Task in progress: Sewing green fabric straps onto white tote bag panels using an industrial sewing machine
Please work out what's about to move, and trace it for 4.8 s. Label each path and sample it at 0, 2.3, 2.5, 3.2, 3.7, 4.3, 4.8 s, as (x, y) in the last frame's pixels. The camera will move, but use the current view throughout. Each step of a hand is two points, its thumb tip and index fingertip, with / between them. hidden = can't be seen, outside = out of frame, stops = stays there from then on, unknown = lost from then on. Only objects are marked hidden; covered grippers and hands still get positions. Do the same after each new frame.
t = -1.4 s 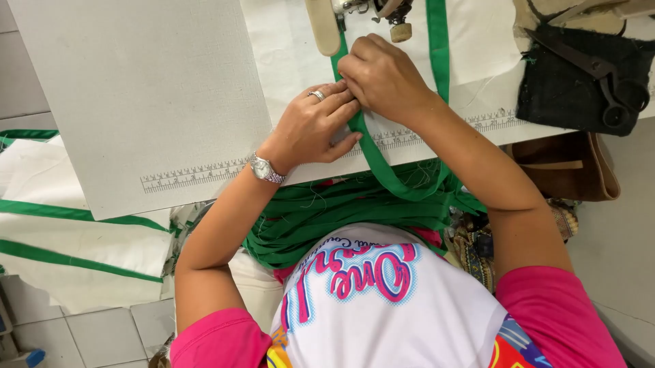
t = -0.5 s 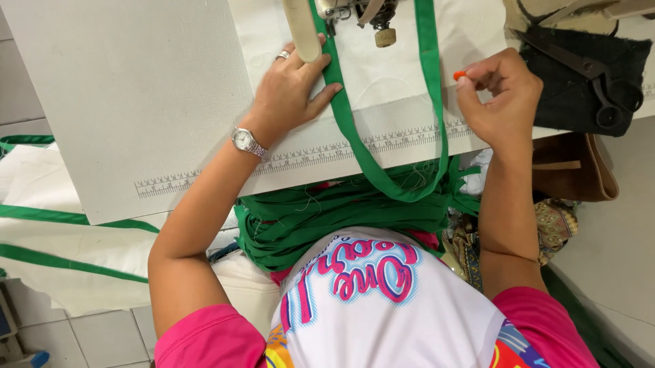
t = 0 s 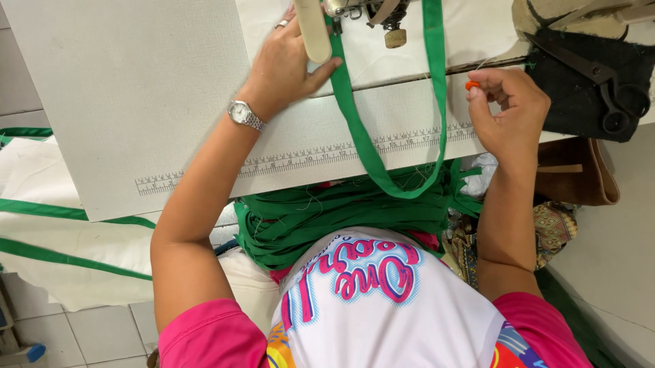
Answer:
white tote panel with green strap: (377, 43) (232, 28) (245, 51) (246, 39) (237, 46) (272, 99) (280, 97)
orange-headed pin: (473, 86) (533, 20) stops
left hand: (343, 60)/(327, 44) (343, 57)/(311, 24) (318, 64)/(318, 40) (322, 60)/(333, 32) (324, 54)/(328, 25) (307, 119)/(302, 99) (332, 123)/(336, 66)

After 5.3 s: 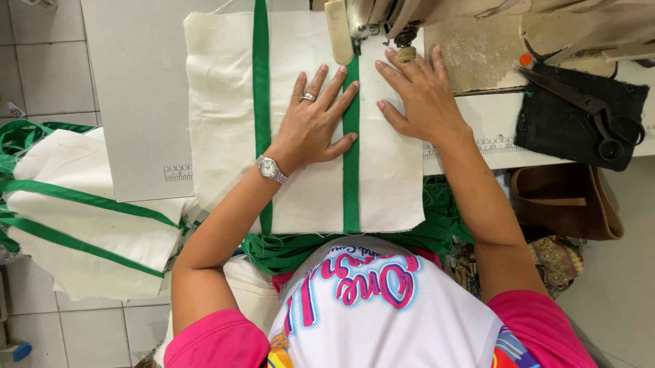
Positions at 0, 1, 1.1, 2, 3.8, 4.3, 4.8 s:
white tote panel with green strap: (305, 123) (309, 103) (308, 95) (298, 60) outside (156, 24) (158, 81)
left hand: (356, 134)/(358, 84) (365, 124)/(357, 84) (365, 149)/(363, 111) (361, 111)/(355, 61) outside (254, 15)/outside (256, 44)/(261, 14)
right hand: (380, 101)/(377, 64) (371, 150)/(373, 136) (363, 186)/(363, 170) (362, 134)/(359, 114) unknown

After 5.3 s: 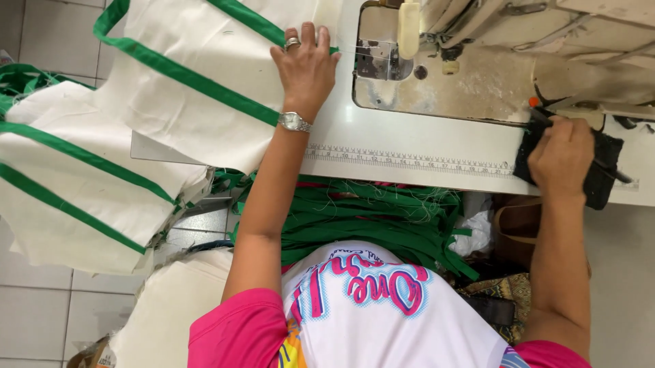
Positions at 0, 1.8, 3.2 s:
white tote panel with green strap: (215, 66) hidden (115, 187)
large black scissors: (581, 148) (290, 147) (551, 145)
right hand: (554, 128)/(549, 123) (239, 153)/(228, 119) (538, 139)/(554, 117)

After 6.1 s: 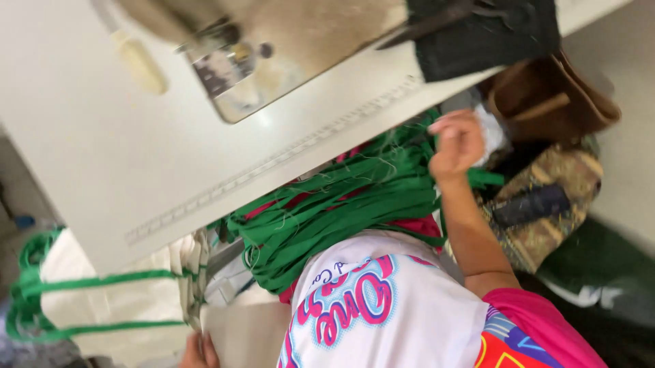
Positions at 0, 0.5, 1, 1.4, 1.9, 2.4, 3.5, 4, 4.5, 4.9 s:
plain white tote panel: hidden (219, 307) (240, 188) (220, 209) (215, 192) (201, 181) (197, 207) (168, 228) (175, 238) (251, 198)
right hand: (454, 134)/(438, 131) (237, 309)/(238, 290) unknown

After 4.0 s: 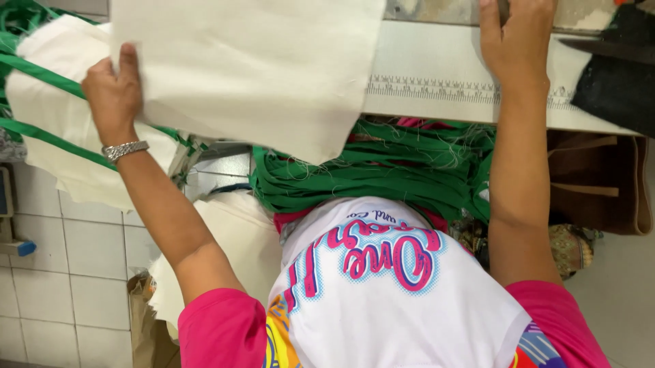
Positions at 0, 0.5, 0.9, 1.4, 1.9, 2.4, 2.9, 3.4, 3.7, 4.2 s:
large black scissors: (626, 51) (626, 51) (626, 51) (626, 51) (626, 51) (626, 51) (626, 51) (631, 64) (644, 57) (560, 49)
plain white tote panel: (246, 61) (322, 70) (389, 103) (394, 110) (150, 71) (299, 78) (331, 75) (342, 86) stops
left hand: (116, 46)/(113, 81) (416, 112)/(444, 78) (441, 128)/(465, 108) (298, 47)/(297, 31) (59, 15)/(49, 5) (301, 71)/(289, 34) (354, 53)/(349, 8) (387, 101)/(388, 69) (390, 104)/(390, 71) (394, 89)/(399, 79)

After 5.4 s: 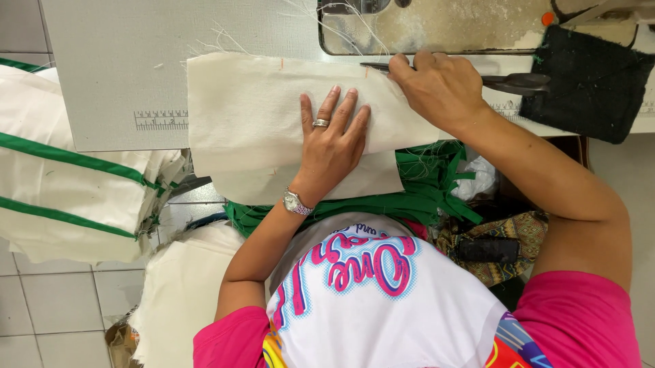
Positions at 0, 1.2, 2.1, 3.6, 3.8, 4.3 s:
large black scissors: (461, 77) (483, 129) (630, 67) outside stops
plain white tote panel: (307, 123) (312, 120) (321, 80) (314, 82) stops
green fabric strap: hidden hidden hidden (378, 201) (408, 191) (382, 133)
left hand: (363, 122)/(366, 110) (14, 114)/outside (351, 50)/outside (378, 207)/(364, 196) (333, 206)/(301, 209) (223, 129)/(187, 163)
right hand: (392, 68)/(409, 68) (408, 132)/(414, 98) (557, 42)/(563, 39) (382, 209)/(387, 205) (487, 175)/(489, 168) (527, 101)/(525, 129)

